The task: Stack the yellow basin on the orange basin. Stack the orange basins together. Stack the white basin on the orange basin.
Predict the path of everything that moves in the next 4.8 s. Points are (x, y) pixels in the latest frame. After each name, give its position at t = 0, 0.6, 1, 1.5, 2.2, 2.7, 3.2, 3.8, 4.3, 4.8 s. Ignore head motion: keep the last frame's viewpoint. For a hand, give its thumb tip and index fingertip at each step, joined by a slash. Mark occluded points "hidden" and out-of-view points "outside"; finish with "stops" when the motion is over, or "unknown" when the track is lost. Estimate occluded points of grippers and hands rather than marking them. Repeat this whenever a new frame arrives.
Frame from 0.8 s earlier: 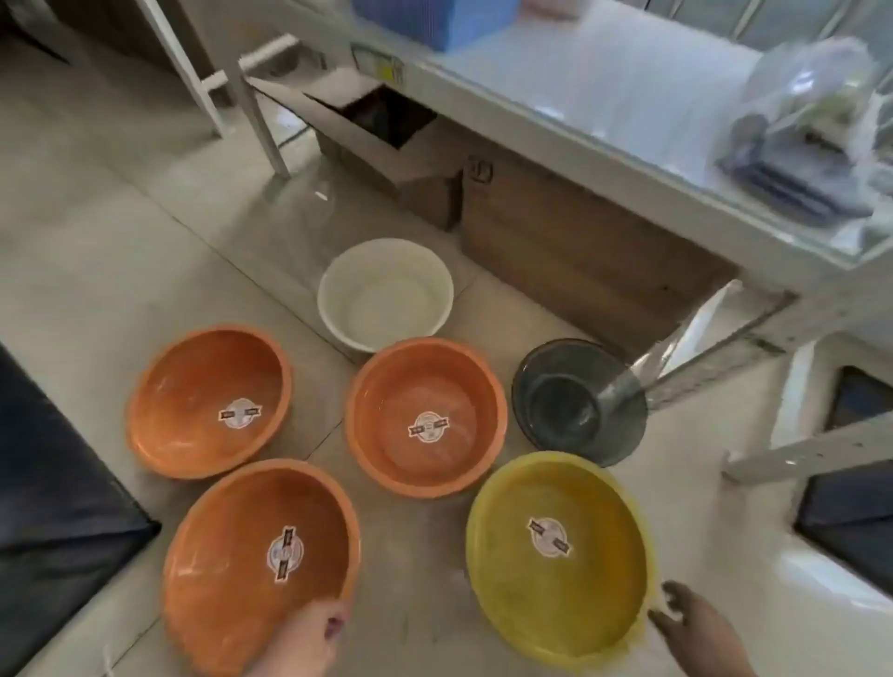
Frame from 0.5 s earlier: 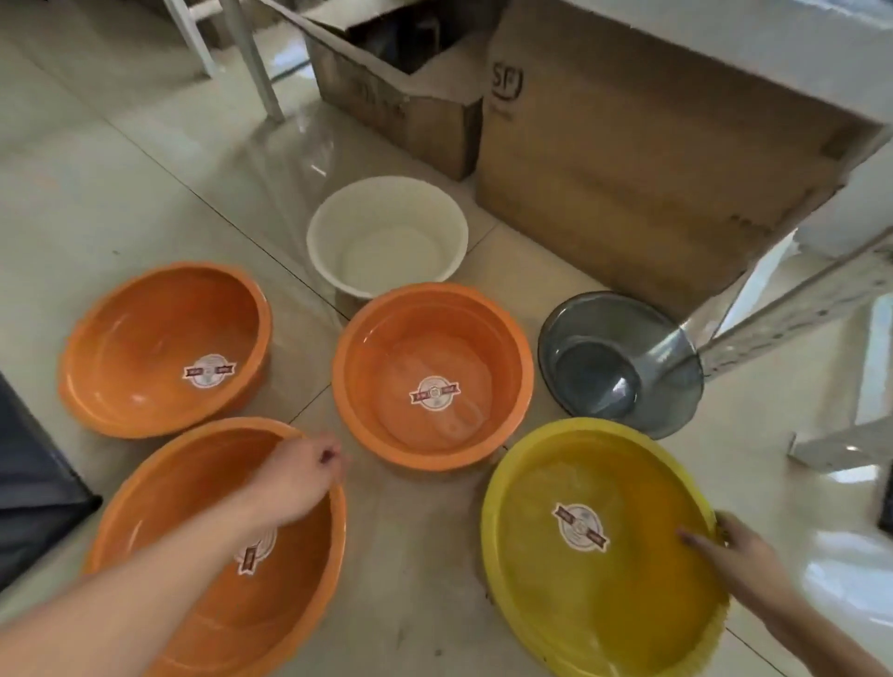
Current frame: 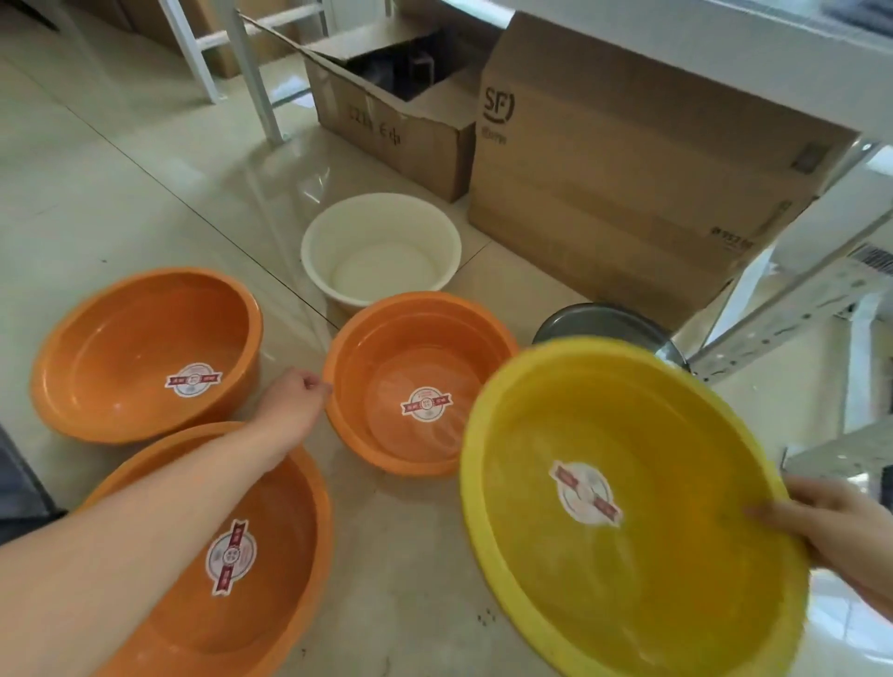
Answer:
yellow basin: (631, 516) (431, 382) (432, 387) (428, 402) hidden hidden hidden hidden hidden hidden
orange basin: (216, 565) (216, 565) (216, 565) (139, 573) (372, 450) (392, 455) (384, 459) hidden hidden hidden
orange basin: (148, 355) (148, 355) (148, 355) (148, 355) (148, 355) (148, 355) (109, 277) (357, 455) (362, 460) (359, 447)
left hand: (325, 382)/(330, 390) (309, 367)/(327, 395) (82, 557)/(44, 560) outside/(31, 675) (262, 492)/(259, 480) (119, 414)/(123, 433) (33, 377)/(51, 370) (246, 484)/(260, 481) (263, 471)/(255, 459) (240, 470)/(267, 476)
right hand: (733, 525)/(724, 502) (507, 401)/(522, 438) (496, 437)/(493, 441) (485, 460)/(484, 458) (480, 464)/(448, 502) (437, 497)/(449, 500) (436, 495)/(443, 497) (501, 436)/(460, 479) (463, 438)/(466, 456) (406, 276)/(414, 292)

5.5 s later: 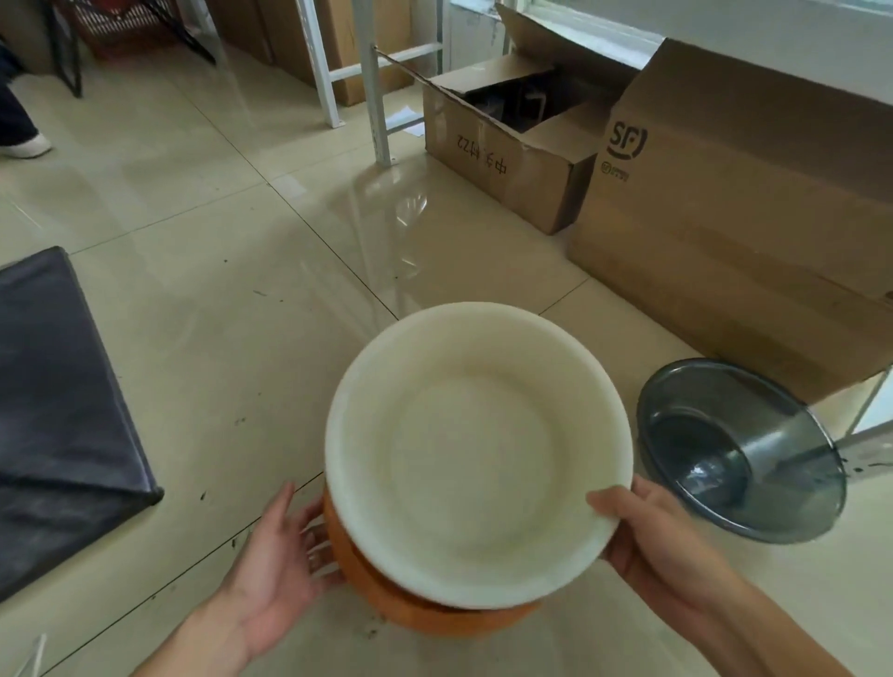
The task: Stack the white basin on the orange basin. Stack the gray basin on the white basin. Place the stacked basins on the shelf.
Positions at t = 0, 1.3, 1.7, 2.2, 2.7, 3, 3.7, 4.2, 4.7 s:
orange basin: hidden hidden hidden hidden hidden (541, 629) outside outside outside
orange basin: (419, 609) hidden hidden hidden hidden hidden outside outside outside
white basin: (479, 452) (500, 507) (515, 622) (524, 521) (532, 524) (552, 479) outside outside outside
translucent gray basin: (739, 449) (774, 383) (536, 473) (535, 505) (524, 509) (544, 463) outside outside outside
left hand: (298, 483)/(350, 499) (420, 516)/(413, 488) (391, 486)/(439, 514) (392, 486)/(438, 505) (399, 485)/(450, 506) (371, 428)/(427, 432) outside outside outside
right hand: (587, 506)/(561, 485) (794, 473)/(779, 461) (659, 518)/(638, 527) (657, 509)/(681, 510) (638, 571)/(613, 578) (671, 541)/(640, 546) outside outside outside

